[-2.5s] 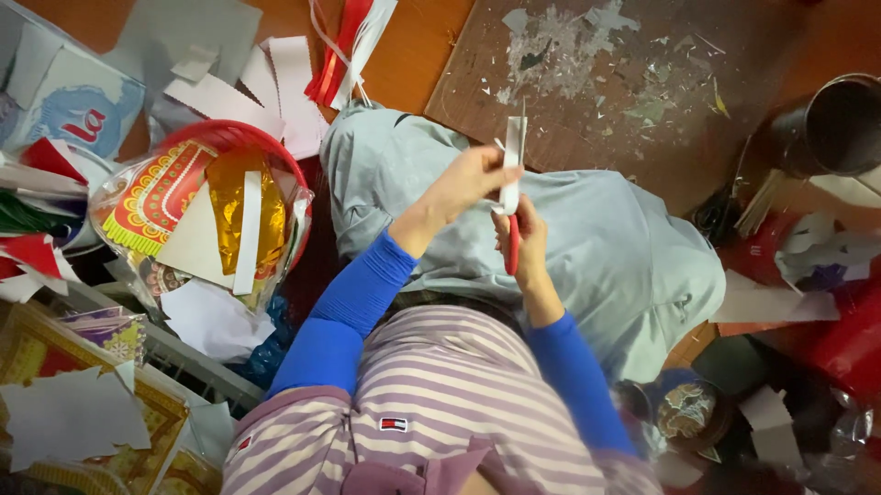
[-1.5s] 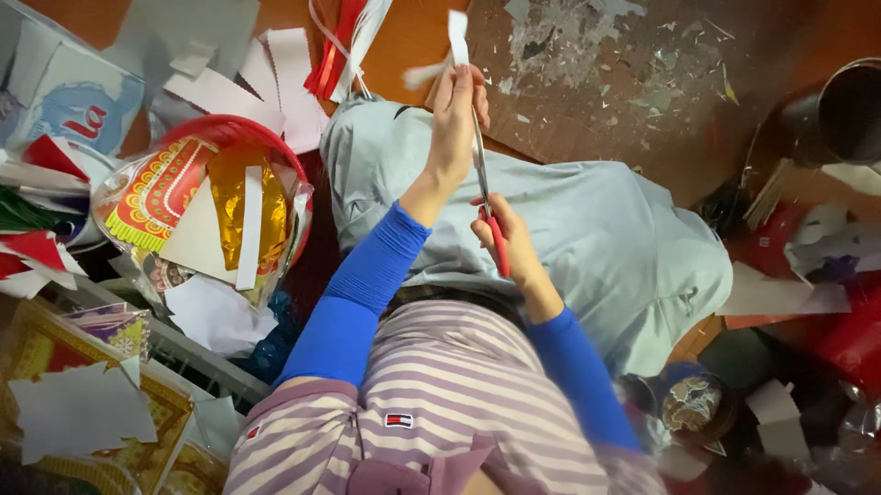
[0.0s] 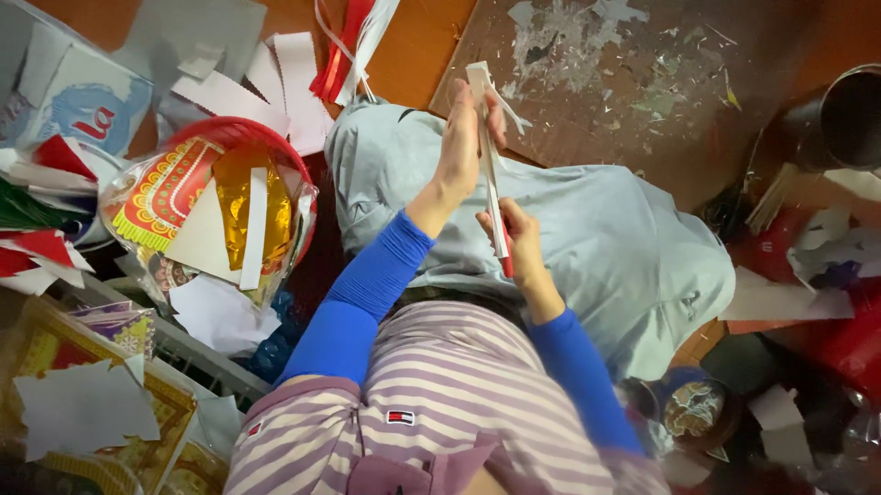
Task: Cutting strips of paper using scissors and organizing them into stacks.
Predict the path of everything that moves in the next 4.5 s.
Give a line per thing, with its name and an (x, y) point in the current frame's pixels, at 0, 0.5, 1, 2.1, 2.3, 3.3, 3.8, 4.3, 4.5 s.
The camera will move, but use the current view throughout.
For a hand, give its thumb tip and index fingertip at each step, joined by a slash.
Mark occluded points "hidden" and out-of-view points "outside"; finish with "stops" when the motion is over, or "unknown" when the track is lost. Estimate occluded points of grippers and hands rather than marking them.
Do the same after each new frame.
red-handled scissors: (500, 227) (504, 211) (511, 223) (609, 159) (636, 155) (566, 184) (557, 179) (556, 176) (562, 158)
narrow white paper strips: (487, 154) (504, 184) (516, 188) (524, 162) outside hidden hidden hidden hidden
left hand: (460, 85)/(491, 105) (493, 121)/(494, 125) (508, 139)/(508, 139) (468, 167)/(485, 155) (427, 50)/(433, 29) unknown
right hand: (478, 215)/(488, 220) (485, 213)/(494, 202) (496, 207)/(500, 210) (583, 166)/(606, 152) (604, 171)/(618, 161) (573, 207)/(569, 191) (557, 203)/(566, 184) (557, 200)/(565, 182) (567, 197)/(577, 182)

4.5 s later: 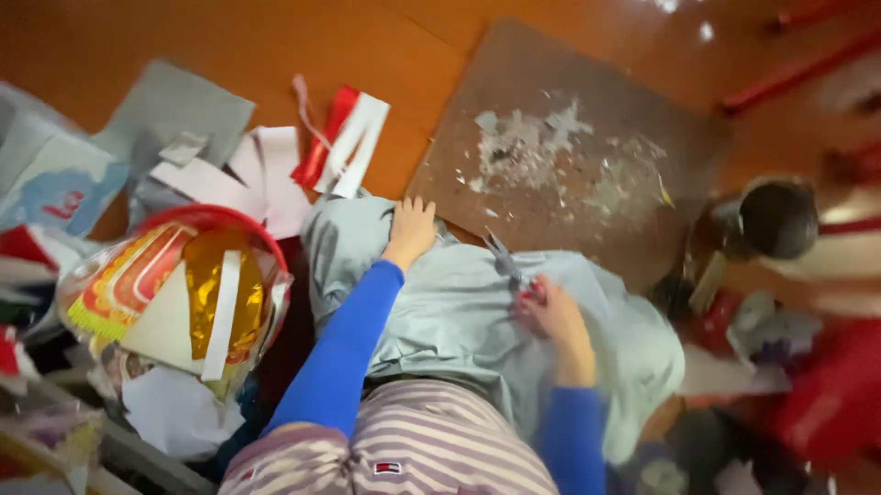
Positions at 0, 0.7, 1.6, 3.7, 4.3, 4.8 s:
red-handled scissors: (515, 275) (709, 424) (725, 439) stops
yellow paper strip with white back: hidden outside outside hidden (590, 301) (500, 233)
left hand: (433, 222)/(434, 203) (452, 395)/(487, 389) (475, 373)/(486, 368) (484, 293)/(488, 288) (561, 314)/(575, 316) (496, 239)/(496, 210)
right hand: (527, 306)/(535, 291) (666, 414)/(684, 418) (638, 359)/(624, 351) unknown

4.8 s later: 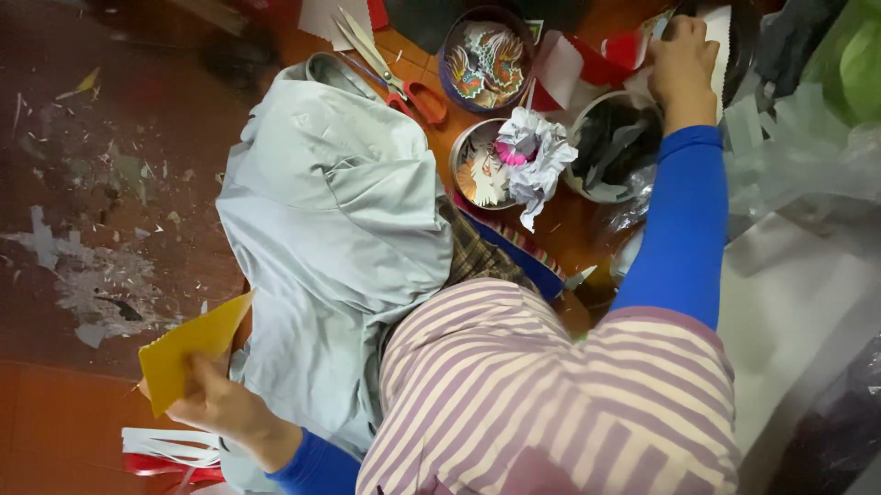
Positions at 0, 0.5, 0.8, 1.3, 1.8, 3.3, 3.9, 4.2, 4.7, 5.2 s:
red-handled scissors: (394, 83) (394, 83) (402, 95) (411, 107) (442, 132) (437, 114) (376, 146) (376, 146) hidden hidden
yellow paper strip with white back: (190, 351) (228, 333) (310, 294) (327, 274) (350, 256) (346, 255) (333, 238) (317, 218) (318, 244) (321, 231)
yellow paper strip with white back: (654, 76) (545, 126) (405, 192) (362, 304) (362, 304) (362, 304) (344, 280) (172, 359) (197, 357) (231, 390)
left hand: (196, 358)/(156, 365) (229, 338)/(183, 334) (288, 316)/(246, 294) (291, 305)/(262, 284) (303, 292)/(276, 268) (301, 300)/(277, 278) (286, 294)/(276, 289) (272, 294)/(255, 292) (270, 309)/(276, 298) (258, 315)/(235, 312)

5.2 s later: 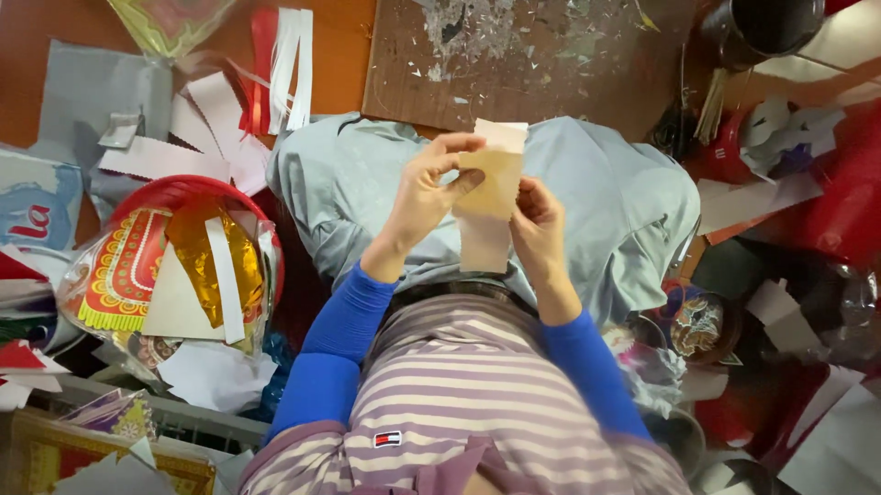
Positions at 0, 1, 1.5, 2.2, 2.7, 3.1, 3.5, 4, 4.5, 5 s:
yellow paper strip with white back: (489, 182) (450, 137) (476, 151) (476, 166) (478, 165) (482, 170) (467, 189) (451, 195) (451, 216) (453, 216)
yellow paper strip with white back: (489, 213) (549, 189) (450, 197) (447, 209) (465, 186) (459, 195) (453, 213) (441, 221) (387, 249) (389, 256)
left hand: (481, 179)/(484, 159) (442, 147)/(445, 135) (447, 170)/(460, 164) (458, 188)/(460, 178) (462, 187)/(449, 153) (457, 182)/(456, 165) (459, 187)/(463, 172) (456, 173)/(460, 156) (495, 227)/(508, 167) (488, 214)/(510, 201)
right hand: (502, 197)/(503, 181) (590, 190)/(591, 186) (489, 181)/(494, 168) (489, 186)/(494, 176) (490, 189)/(489, 177) (499, 185)/(496, 173) (500, 175)/(495, 163) (482, 175)/(473, 154) (481, 204)/(470, 192) (495, 182)/(491, 172)

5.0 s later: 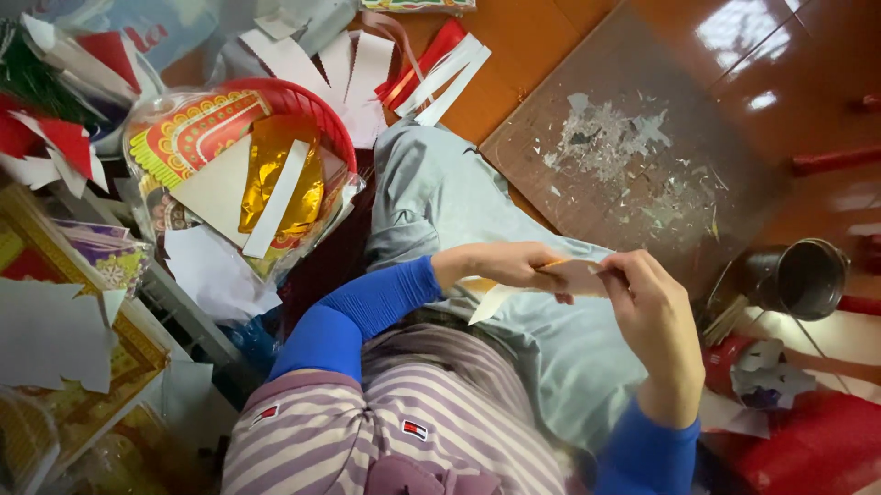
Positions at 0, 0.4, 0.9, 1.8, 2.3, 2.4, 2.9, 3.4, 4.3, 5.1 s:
yellow paper strip with white back: (540, 275) (536, 272) (550, 264) (547, 255) (537, 266) (538, 267) (521, 276) (571, 263) (526, 351) (529, 333)
yellow paper strip with white back: (548, 282) (544, 280) (531, 286) (538, 279) (537, 280) (537, 280) (520, 287) (569, 270) (524, 354) (527, 338)
left hand: (564, 290)/(583, 291) (569, 281)/(567, 298) (565, 276)/(583, 284) (566, 246)/(579, 263) (558, 254)/(570, 269) (559, 253)/(570, 268) (562, 277)/(569, 289) (514, 256)/(539, 202) (477, 335)/(492, 312) (487, 295)/(496, 277)
right hand: (606, 271)/(608, 262) (604, 280)/(612, 256) (598, 277)/(623, 228) (591, 235)/(600, 222) (594, 226)/(598, 208) (594, 226)/(596, 201) (580, 258)/(576, 239) (638, 282)/(629, 285) (581, 368)/(569, 368) (583, 359)/(573, 355)

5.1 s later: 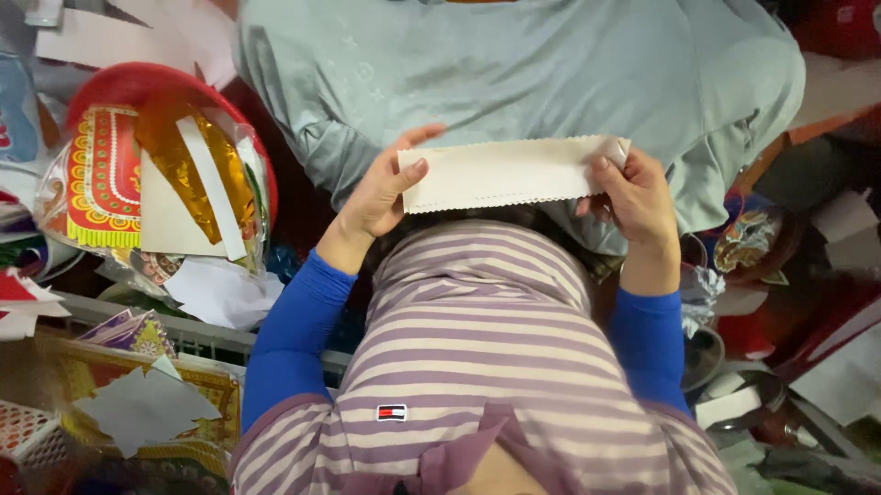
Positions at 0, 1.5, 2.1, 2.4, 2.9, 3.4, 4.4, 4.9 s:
yellow paper strip with white back: (512, 170) (509, 141) (504, 141) (498, 146) (482, 155) (501, 152) (444, 150) (445, 114)
yellow paper strip with white back: (512, 177) (509, 148) (504, 147) (499, 153) (484, 169) (502, 155) (446, 153) (447, 117)
left hand: (428, 164)/(438, 128) (436, 152)/(447, 137) (428, 147)/(442, 142) (422, 157)/(434, 155) (394, 180)/(414, 177) (391, 203)/(412, 198) (438, 142)/(460, 166) (442, 114)/(455, 136)
right hand: (598, 158)/(586, 158) (591, 150)/(581, 149) (585, 147)/(575, 145) (587, 144)/(578, 140) (600, 136)/(588, 125) (637, 107)/(623, 106) (548, 66)/(510, 69) (524, 14)/outside

